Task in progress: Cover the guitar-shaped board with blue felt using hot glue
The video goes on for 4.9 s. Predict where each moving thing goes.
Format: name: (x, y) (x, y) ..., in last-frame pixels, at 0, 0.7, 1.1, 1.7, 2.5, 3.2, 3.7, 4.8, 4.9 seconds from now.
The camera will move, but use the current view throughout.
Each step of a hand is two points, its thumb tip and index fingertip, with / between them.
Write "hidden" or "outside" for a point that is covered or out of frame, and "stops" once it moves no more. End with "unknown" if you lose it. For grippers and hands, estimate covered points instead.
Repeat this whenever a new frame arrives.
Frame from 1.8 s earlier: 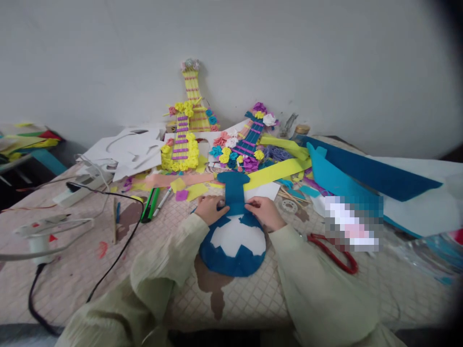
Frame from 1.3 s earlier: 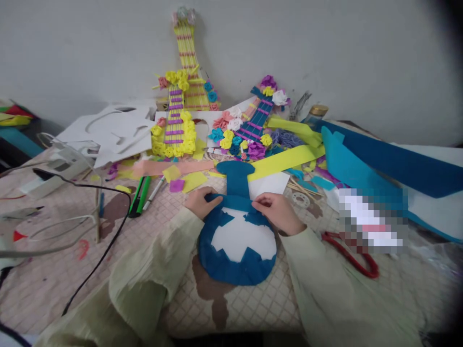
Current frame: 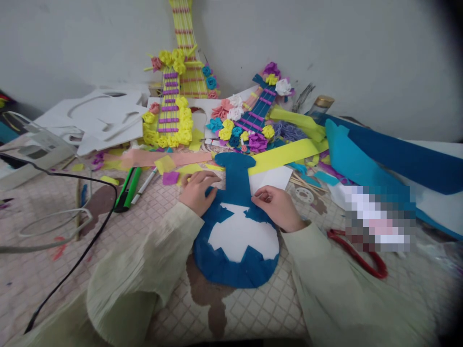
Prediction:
left hand: (216, 188)/(221, 183) (229, 209)/(234, 205) (227, 208)/(233, 204) (224, 209)/(228, 205) (221, 208)/(226, 202) (222, 207)/(225, 201) (222, 208)/(225, 200) stops

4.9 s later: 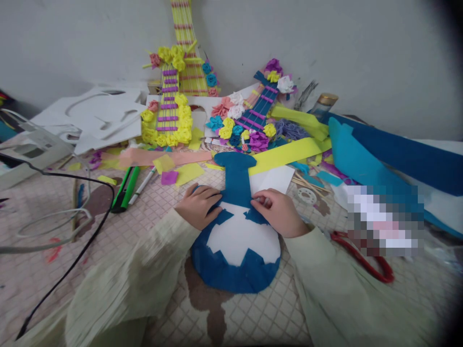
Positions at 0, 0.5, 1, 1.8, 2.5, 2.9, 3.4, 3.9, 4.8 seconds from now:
blue felt strip: (224, 197) (224, 196) (224, 196) (224, 197) (225, 197) (225, 197) (224, 196) (221, 182) (235, 219)
left hand: (221, 207)/(223, 198) (221, 208)/(223, 199) (221, 208)/(223, 199) (222, 208)/(223, 200) (221, 207)/(225, 198) (221, 207)/(226, 196) (223, 202)/(225, 188) (212, 182)/(218, 174) (232, 216)/(239, 201)
right hand: (254, 202)/(252, 200) (254, 202)/(254, 200) (256, 200)/(254, 198) (251, 203)/(252, 202) (251, 203)/(253, 201) (251, 202)/(252, 201) (251, 203)/(252, 199) (261, 191)/(261, 193) (255, 209)/(243, 207)

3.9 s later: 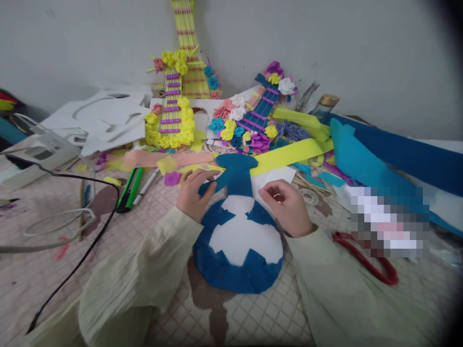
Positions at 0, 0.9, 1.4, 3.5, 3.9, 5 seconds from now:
blue felt strip: (223, 182) (237, 218) (234, 227) (219, 203) (221, 215) (227, 218)
red and yellow scissors: (354, 248) (354, 248) (354, 248) (293, 212) (288, 219) (286, 222)
left hand: (214, 182)/(220, 175) (233, 216)/(241, 201) (246, 230)/(256, 209) (226, 210)/(228, 169) (230, 216)/(234, 175) (232, 226)/(242, 185)
right hand: (262, 192)/(263, 193) (256, 209)/(244, 208) (258, 197)/(254, 189) (289, 231)/(270, 205) (286, 235)/(267, 210) (290, 239)/(266, 219)

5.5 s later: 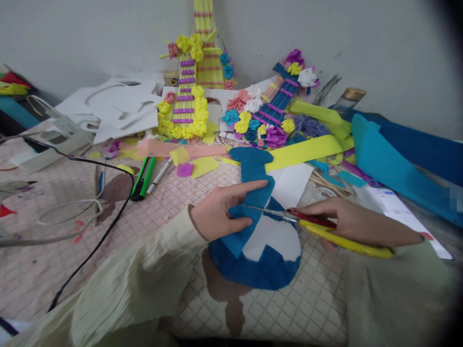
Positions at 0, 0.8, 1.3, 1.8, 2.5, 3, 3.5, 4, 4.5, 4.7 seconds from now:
blue felt strip: (249, 214) (247, 215) (241, 228) (233, 228) (229, 243) (203, 253) (198, 140) stops
small blue felt piece: hidden hidden hidden (253, 187) (278, 207) (290, 237) (301, 194) (269, 183) (255, 191) (254, 192)
red and yellow scissors: (307, 221) (308, 224) (309, 224) (322, 231) (343, 243) (357, 244) stops
left hand: (253, 223)/(267, 182) (253, 224)/(268, 184) (255, 225)/(268, 184) (251, 218)/(259, 173) (266, 276)/(279, 196) (228, 280)/(258, 229) (233, 156)/(239, 151) (270, 180)/(257, 183) (246, 184)/(238, 191) (243, 187)/(237, 190)
right hand: (313, 239)/(288, 223) (315, 237)/(296, 231) (317, 240)/(300, 233) unknown

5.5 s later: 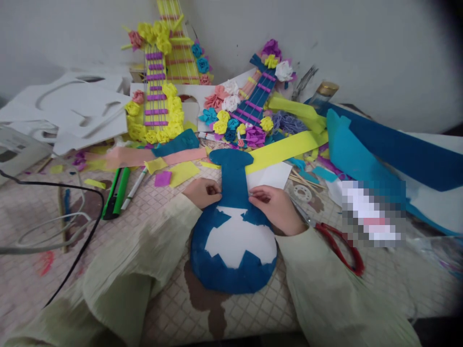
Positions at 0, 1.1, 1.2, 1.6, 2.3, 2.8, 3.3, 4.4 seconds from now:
small blue felt piece: (234, 200) (233, 200) (233, 200) (234, 200) (242, 203) (243, 203) (242, 203) (256, 202)
left hand: (220, 196)/(219, 197) (215, 195)/(217, 195) (215, 196)/(218, 196) (223, 192)/(227, 184) (240, 213)/(247, 206) (240, 213)/(248, 207) (238, 213)/(248, 206) (213, 196)/(219, 185)
right hand: (251, 198)/(249, 194) (251, 199)/(248, 194) (251, 199)/(248, 194) (251, 198)/(249, 195) (252, 199)/(248, 194) (256, 195)/(253, 192) (253, 195)/(251, 193) (268, 205)/(262, 196)

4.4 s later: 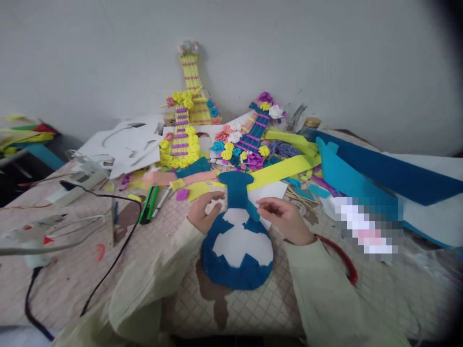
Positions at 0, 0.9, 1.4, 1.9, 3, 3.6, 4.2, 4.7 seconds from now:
small blue felt piece: (252, 211) (258, 254) (258, 254) (258, 254) (258, 254) (243, 193) (218, 185) (238, 202)
guitar-shaped board with blue felt: (237, 238) (237, 238) (237, 238) (237, 238) (235, 238) (221, 191) (192, 182) (212, 194)
white hot glue gun: (35, 241) outside outside outside (280, 234) (297, 185) (342, 190) (277, 188)
left hand: (220, 205)/(224, 198) (50, 272)/(39, 281) (33, 273)/(20, 295) (106, 337)/(103, 320) (219, 226)/(218, 214) (199, 191)/(199, 184) (173, 186)/(173, 179) (192, 194)/(190, 187)
right hand: (260, 212)/(257, 207) (281, 256)/(283, 253) (295, 267)/(295, 256) (208, 333)/outside (277, 229)/(276, 240) (296, 188)/(288, 194) (327, 194)/(322, 198) (258, 197)/(267, 191)

